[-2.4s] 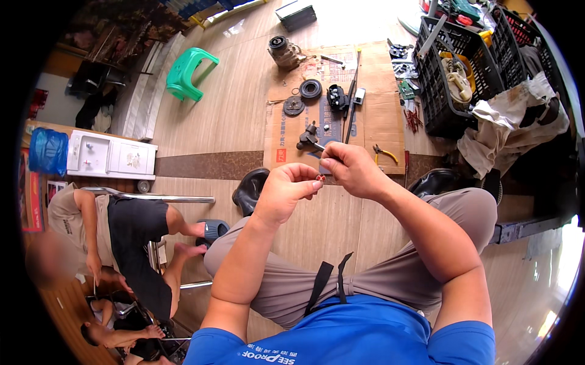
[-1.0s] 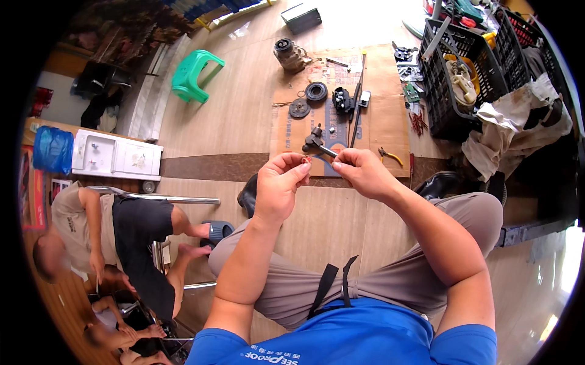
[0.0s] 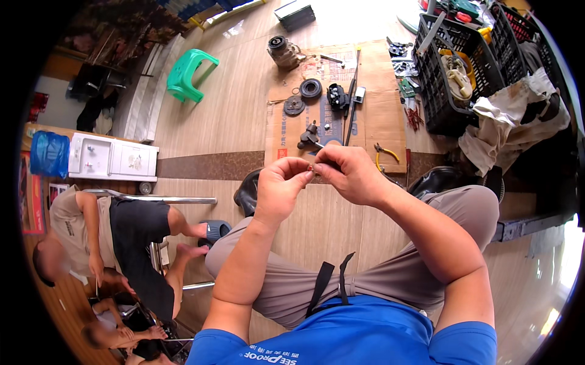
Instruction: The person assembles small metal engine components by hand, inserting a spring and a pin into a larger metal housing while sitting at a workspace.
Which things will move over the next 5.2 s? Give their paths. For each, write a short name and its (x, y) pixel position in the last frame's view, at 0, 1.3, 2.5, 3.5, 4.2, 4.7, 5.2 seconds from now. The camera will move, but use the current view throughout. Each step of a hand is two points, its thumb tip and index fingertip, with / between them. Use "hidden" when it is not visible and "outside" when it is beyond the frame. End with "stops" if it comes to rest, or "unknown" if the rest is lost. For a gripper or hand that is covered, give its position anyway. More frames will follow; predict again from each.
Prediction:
small copper wire coil: (313, 168) (320, 176) (320, 188) (304, 168) (316, 179) (316, 179) (300, 162)
left hand: (311, 172)/(310, 167) (317, 182)/(319, 174) (317, 192)/(318, 185) (303, 172)/(303, 165) (314, 184)/(315, 177) (315, 184)/(316, 177) (300, 164)/(299, 159)
right hand: (319, 168)/(322, 166) (329, 153)/(331, 155) (330, 152)/(332, 154) (315, 175)/(311, 173) (321, 166)/(323, 166) (321, 163)/(324, 162) (317, 178)/(321, 175)

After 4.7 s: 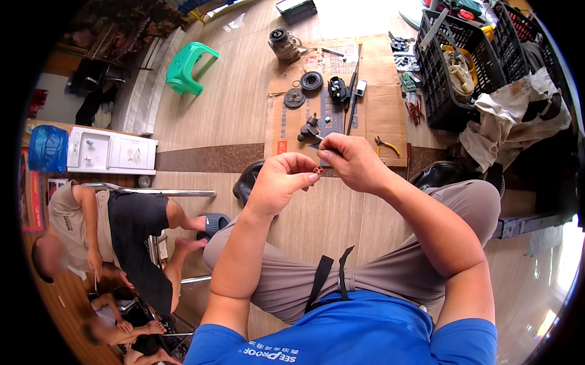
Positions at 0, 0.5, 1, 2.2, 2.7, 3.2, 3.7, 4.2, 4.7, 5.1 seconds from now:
small copper wire coil: (317, 170) (301, 152) (321, 173) (309, 158) (309, 157) (319, 167) (317, 169) (310, 162) (324, 178) (304, 159)
left hand: (316, 175)/(317, 168) (301, 155)/(300, 149) (320, 179)/(320, 173) (308, 161)/(307, 156) (308, 162)/(309, 155) (317, 173)/(318, 166) (316, 175)/(317, 168) (307, 167)/(309, 160) (321, 182)/(322, 175) (302, 163)/(303, 157)
right hand: (323, 154)/(325, 152) (318, 168)/(322, 166) (330, 147)/(332, 146) (319, 163)/(320, 161) (324, 157)/(326, 157) (323, 150)/(327, 150) (327, 145)/(329, 147) (321, 161)/(323, 165) (325, 150)/(328, 150) (328, 151)/(329, 156)

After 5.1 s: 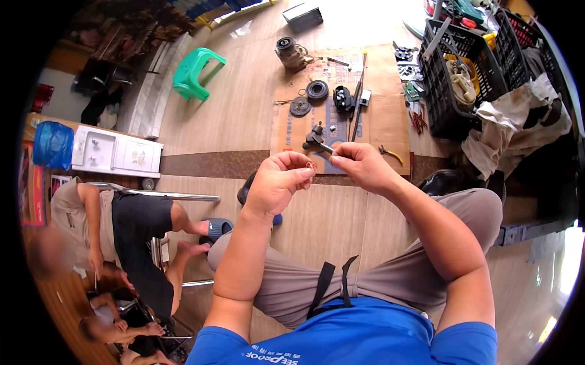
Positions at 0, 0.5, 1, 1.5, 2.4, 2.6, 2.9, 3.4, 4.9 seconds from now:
small copper wire coil: (311, 165) (306, 159) (309, 160) (321, 172) (323, 174) (304, 156) (303, 156) (311, 161) (307, 157)
left hand: (309, 169)/(310, 163) (305, 162)/(305, 156) (307, 163)/(306, 157) (319, 178)/(320, 171) (319, 179)/(322, 171) (305, 163)/(305, 155) (302, 159)/(301, 154) (310, 164)/(310, 158) (305, 161)/(305, 154)
right hand: (334, 158)/(335, 163) (332, 160)/(321, 151) (322, 171)/(324, 170) (331, 156)/(332, 158) (338, 149)/(338, 150) (335, 158)/(335, 162) (345, 149)/(342, 143) (322, 171)/(325, 171) (329, 166)/(332, 165)

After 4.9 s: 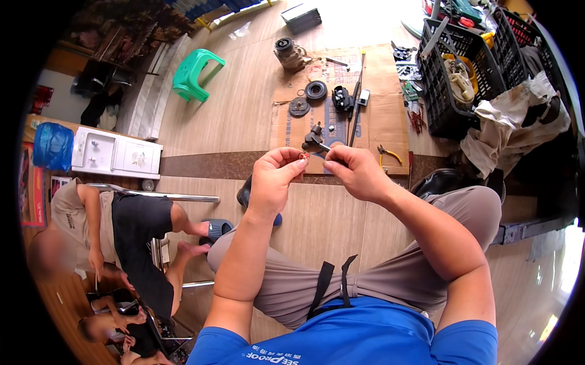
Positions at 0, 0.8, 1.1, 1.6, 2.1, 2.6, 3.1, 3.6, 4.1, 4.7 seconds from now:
small copper wire coil: (304, 157) (322, 178) (323, 181) (294, 150) (310, 160) (321, 171) (323, 177) (310, 161) (317, 167) (302, 153)
left hand: (303, 161)/(303, 154) (321, 183)/(322, 176) (320, 186)/(322, 179) (292, 154)/(292, 148) (309, 162)/(310, 156) (318, 176)/(320, 169) (321, 181)/(322, 174) (306, 164)/(308, 157) (314, 171)/(314, 164) (301, 159)/(301, 152)
right hand: (327, 165)/(330, 164) (334, 157)/(337, 154) (332, 157)/(334, 154) (334, 161)/(336, 168) (320, 165)/(310, 156) (328, 159)/(330, 157) stops

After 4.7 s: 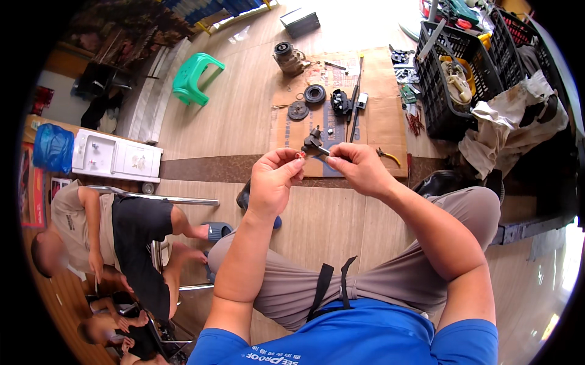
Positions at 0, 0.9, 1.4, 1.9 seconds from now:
small copper wire coil: (301, 155) (314, 171) (322, 186) (300, 159)
left hand: (301, 161)/(301, 154) (312, 178)/(315, 171) (320, 189)/(321, 183) (299, 164)/(299, 158)
right hand: (329, 161)/(331, 164) (337, 151)/(338, 153) (336, 149)/(339, 151) (344, 154)/(341, 155)

